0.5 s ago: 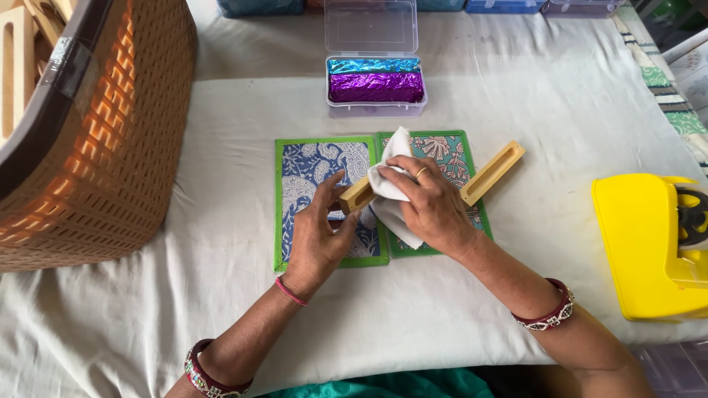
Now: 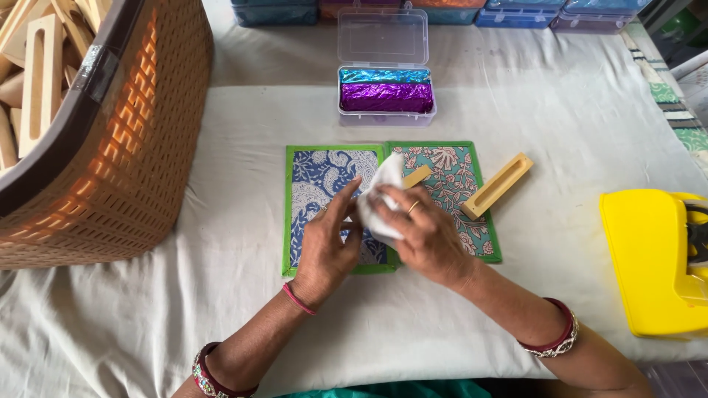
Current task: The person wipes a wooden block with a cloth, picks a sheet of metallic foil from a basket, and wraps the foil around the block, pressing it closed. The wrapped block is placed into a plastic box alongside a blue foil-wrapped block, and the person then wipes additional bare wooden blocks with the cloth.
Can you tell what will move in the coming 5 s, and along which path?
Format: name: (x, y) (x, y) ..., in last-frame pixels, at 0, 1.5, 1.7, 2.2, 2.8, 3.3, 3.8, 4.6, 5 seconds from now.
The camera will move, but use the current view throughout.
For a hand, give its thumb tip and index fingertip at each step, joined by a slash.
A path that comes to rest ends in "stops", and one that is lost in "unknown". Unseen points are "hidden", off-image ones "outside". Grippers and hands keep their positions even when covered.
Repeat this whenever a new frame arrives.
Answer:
slotted wooden block: (396, 191) (361, 230) (360, 227) (353, 213) (314, 166) (358, 161) stops
slotted wooden block: (497, 186) (497, 186) (497, 186) (497, 186) (497, 186) (497, 186) (508, 180) (390, 197) (394, 193)
white cloth: (383, 199) (406, 204) (401, 205) (379, 256) (391, 239) (380, 237) (378, 208) (420, 216) (390, 220)
left hand: (357, 229)/(358, 178) (360, 209)/(380, 205) (359, 207)/(378, 201) (349, 200)/(355, 177) (317, 176)/(294, 145) (354, 151)/(327, 128) (479, 202)/(467, 188) (365, 224)/(364, 198) (363, 234)/(370, 201)
right hand: (390, 226)/(371, 199) (408, 207)/(403, 185) (404, 211)/(391, 191) (385, 275)/(360, 260) (395, 243)/(393, 237) (385, 249)/(385, 239) (385, 250)/(379, 239) (425, 198)/(419, 186) (391, 242)/(383, 220)

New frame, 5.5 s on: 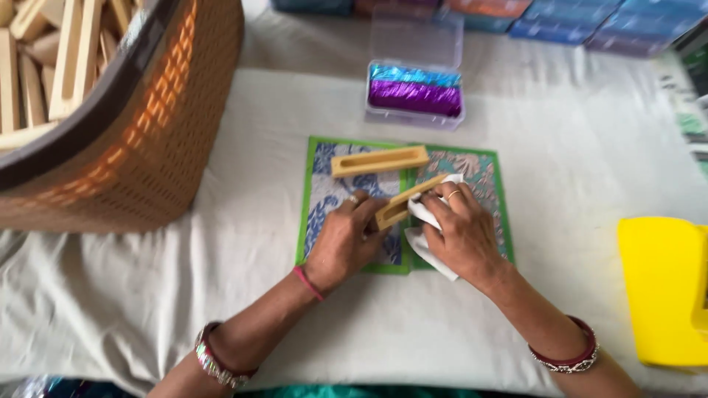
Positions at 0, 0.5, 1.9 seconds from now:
white cloth: (428, 223) (443, 219) (412, 205)
right hand: (428, 221)/(425, 202) (443, 208)/(443, 189) (415, 226)/(405, 209)

